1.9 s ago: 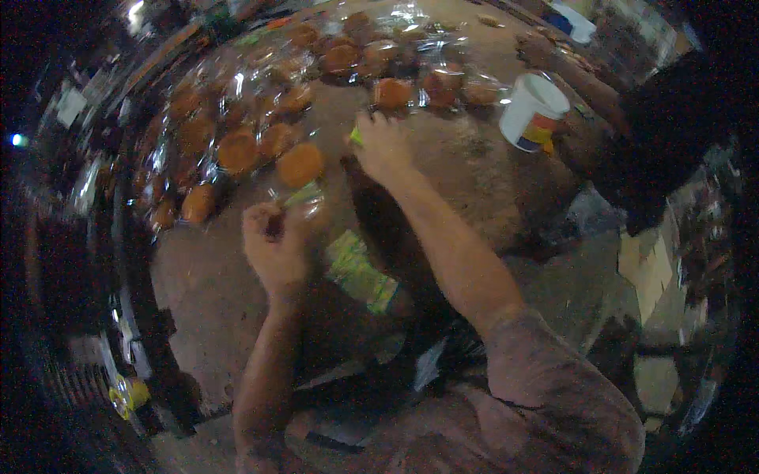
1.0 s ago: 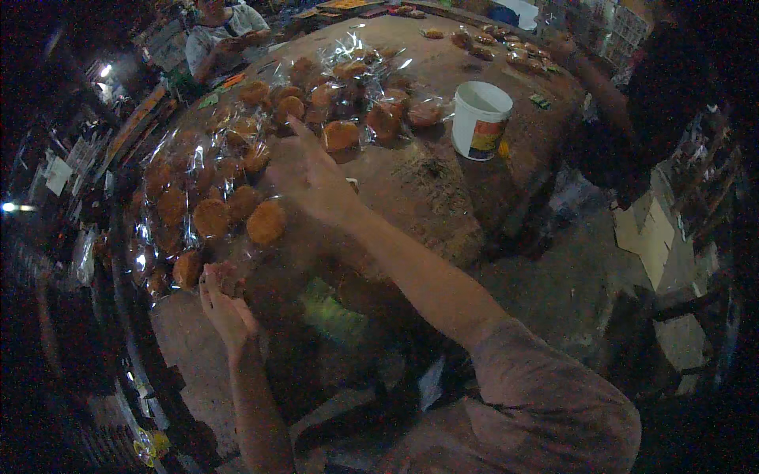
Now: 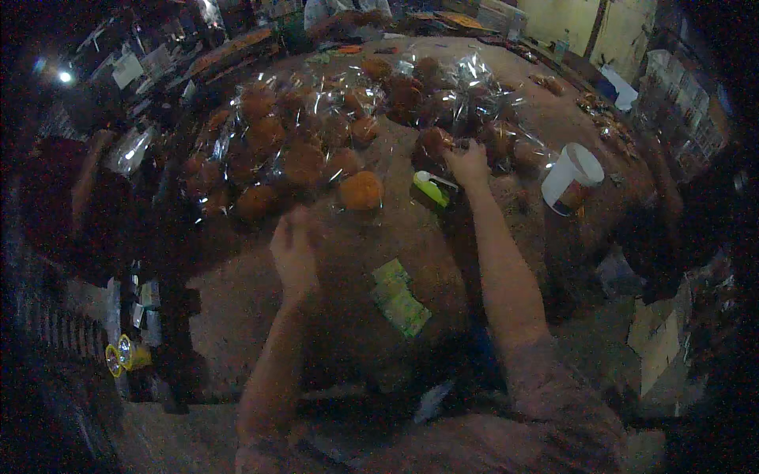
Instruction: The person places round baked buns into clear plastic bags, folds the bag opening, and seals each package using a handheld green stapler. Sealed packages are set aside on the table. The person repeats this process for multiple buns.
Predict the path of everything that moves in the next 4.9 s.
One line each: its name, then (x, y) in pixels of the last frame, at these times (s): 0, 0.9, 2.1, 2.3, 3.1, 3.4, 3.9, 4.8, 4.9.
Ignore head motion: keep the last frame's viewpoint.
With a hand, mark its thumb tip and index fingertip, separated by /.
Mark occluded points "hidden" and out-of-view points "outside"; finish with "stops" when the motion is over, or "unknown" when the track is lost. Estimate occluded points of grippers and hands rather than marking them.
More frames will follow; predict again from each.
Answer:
bun in clear plastic bag: (434, 146) (367, 233) (359, 246) (334, 237) (338, 225) (331, 217) (359, 226) (357, 234) (353, 236)
left hand: (297, 209)/(308, 219) (350, 227)/(349, 206) (336, 223)/(354, 229) (288, 210)/(318, 217) (351, 233)/(298, 200) (335, 216)/(310, 186) (343, 212)/(340, 192) (344, 207)/(345, 202) (339, 207)/(343, 204)
right hand: (444, 147)/(466, 142) (387, 184)/(380, 184) (359, 190)/(361, 177) (342, 210)/(348, 189) (343, 207)/(329, 205) (343, 206)/(337, 195) (350, 201)/(357, 173) (349, 202)/(347, 189) (347, 203)/(345, 189)

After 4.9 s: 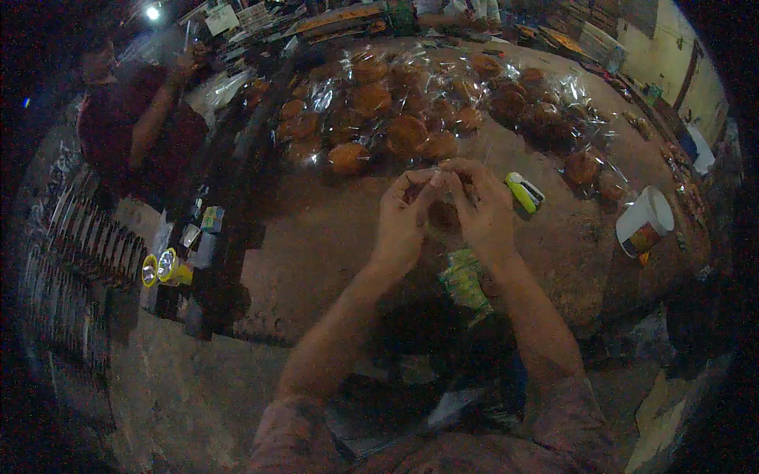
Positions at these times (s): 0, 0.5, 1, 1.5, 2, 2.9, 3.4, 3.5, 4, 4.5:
bun in clear plastic bag: (442, 213) (437, 215) (437, 206) (432, 206) (435, 200) (412, 193) (420, 200) (424, 201) (429, 210) (428, 209)
small green paper label: hidden hidden hidden hidden hidden (476, 312) (485, 303) (483, 298) (428, 182) (432, 186)
left hand: (437, 182)/(440, 180) (431, 182)/(408, 160) (434, 183)/(435, 177) (431, 177)/(417, 161) (433, 182)/(433, 173) (406, 169)/(375, 153) (415, 176)/(389, 163) (419, 180)/(395, 168) (424, 182)/(406, 176) (419, 194)/(403, 193)
right hand: (447, 179)/(448, 165) (449, 182)/(447, 171) (450, 179)/(447, 164) (448, 184)/(446, 171) (448, 184)/(444, 167) (476, 260)/(470, 235) (488, 319)/(484, 308) (488, 309)/(486, 300) (439, 189)/(436, 171) (441, 188)/(442, 177)

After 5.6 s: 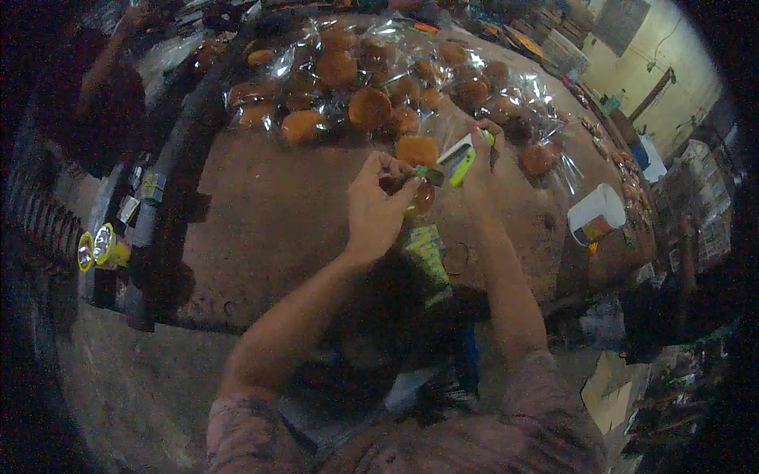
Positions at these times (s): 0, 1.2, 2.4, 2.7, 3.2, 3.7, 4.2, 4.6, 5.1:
green and white stapler: (465, 155) hidden (488, 176) stops
bun in clear plastic bag: (420, 197) (402, 200) hidden hidden hidden hidden hidden hidden hidden
bun in clear plastic bag: (416, 150) (416, 150) (416, 150) (416, 150) (423, 143) (405, 175) (407, 180) (405, 162) (421, 194)
small green paper label: (428, 175) (407, 170) hidden hidden hidden hidden hidden hidden hidden
left hand: (414, 181)/(396, 177) (392, 175)/(383, 158) (331, 130)/(344, 142) (345, 130)/(359, 143) (379, 147)/(378, 156) (380, 147)/(394, 147) (389, 152)/(396, 149) (395, 169)/(384, 145) (400, 164)/(411, 159)
right hand: (469, 135)/(471, 132) (446, 153)/(461, 143) (497, 133)/(487, 149) (451, 150)/(464, 153) (446, 129)/(448, 126) (440, 140)/(440, 128) (444, 135)/(426, 148) (430, 155)/(423, 143) (453, 146)/(440, 158)

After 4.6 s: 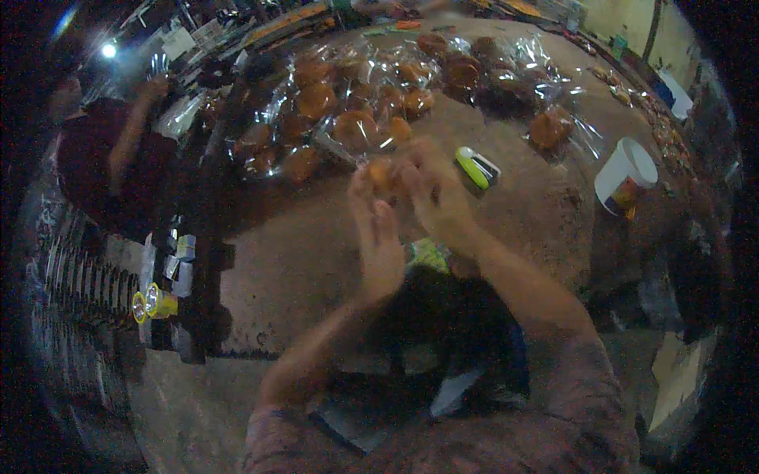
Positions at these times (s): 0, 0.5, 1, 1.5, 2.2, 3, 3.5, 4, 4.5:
bun in clear plastic bag: (384, 180) (412, 207) (403, 219) (397, 201) (405, 188) (376, 208) (400, 188) (411, 190) (391, 196)
left hand: (370, 192)/(363, 168) (378, 184)/(397, 173) (361, 174)/(397, 195) (385, 181)/(329, 160) (392, 182)/(369, 149) (359, 189)/(359, 183) (401, 179)/(399, 171) (407, 181)/(401, 173) (386, 195)/(387, 189)
right hand: (400, 169)/(396, 156) (429, 150)/(425, 163) (409, 171)/(408, 146) (407, 171)/(399, 167) (407, 179)/(415, 152) (380, 186)/(375, 169) (415, 173)/(409, 160) (417, 172)/(411, 164) (401, 195)/(386, 177)

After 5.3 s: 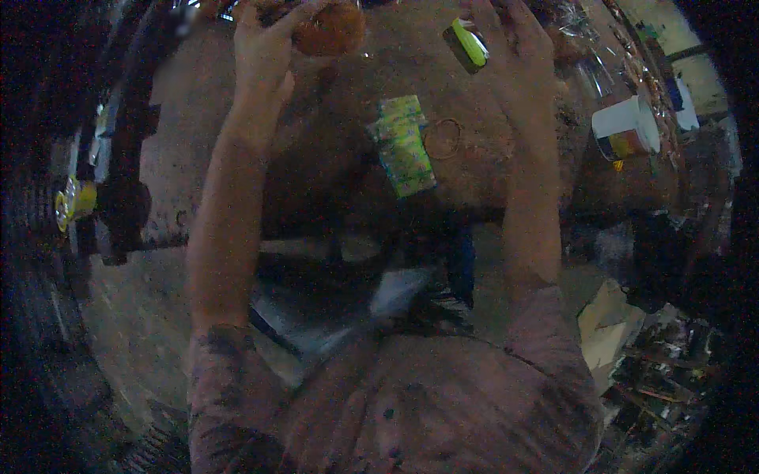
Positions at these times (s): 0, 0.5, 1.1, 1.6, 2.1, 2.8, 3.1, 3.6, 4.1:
bun in clear plastic bag: (328, 26) (340, 35) (334, 48) (327, 60) (323, 61) (317, 64) (365, 63) (381, 70) (378, 65)
small green paper label: hidden hidden hidden (405, 123) (365, 56) (370, 52) (448, 4) (371, 43) (371, 36)
left hand: (311, 3)/outside (327, 13)/(314, 3) (312, 25)/(289, 26) (305, 41)/(292, 41) (354, 39)/(338, 39) (359, 36)/(341, 37) (346, 44)/(323, 52) (364, 53)/(345, 55) (361, 50)/(343, 58)
right hand: (414, 65)/(413, 54) (430, 193)/(415, 169) (412, 187)/(398, 178) (406, 152)/(390, 136) (394, 62)/(375, 69) (383, 91)/(384, 51) (455, 31)/(454, 6) (391, 54)/(384, 32) (392, 45)/(386, 28)

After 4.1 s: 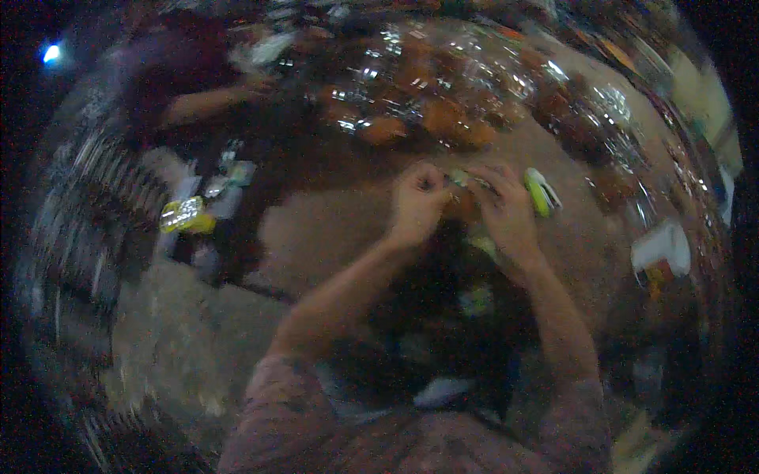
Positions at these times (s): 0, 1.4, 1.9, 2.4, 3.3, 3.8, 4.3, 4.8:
green and white stapler: (541, 191) (526, 186) (517, 166) (485, 155) (478, 169) (511, 158) (521, 156) (508, 185)
bun in clear plastic bag: (461, 203) (437, 203) (436, 201) (421, 203) (460, 206) (467, 201) (457, 198) (427, 279)
small green paper label: (459, 178) (438, 181) (442, 183) (433, 185) (466, 187) (472, 182) (462, 176) (449, 246)
left hand: (450, 188)/(436, 192) (421, 184)/(404, 187) (423, 188)/(404, 192) (423, 189)/(406, 194) (457, 201)/(438, 205) (460, 198)/(439, 200) (450, 181)/(434, 179) (456, 226)/(467, 197)
right hand: (473, 188)/(470, 173) (502, 188)/(531, 170) (490, 168)/(505, 150) (480, 134)/(468, 126) (501, 143)/(483, 148) (517, 132)/(516, 134) (510, 148)/(521, 152) (562, 142)/(527, 155)

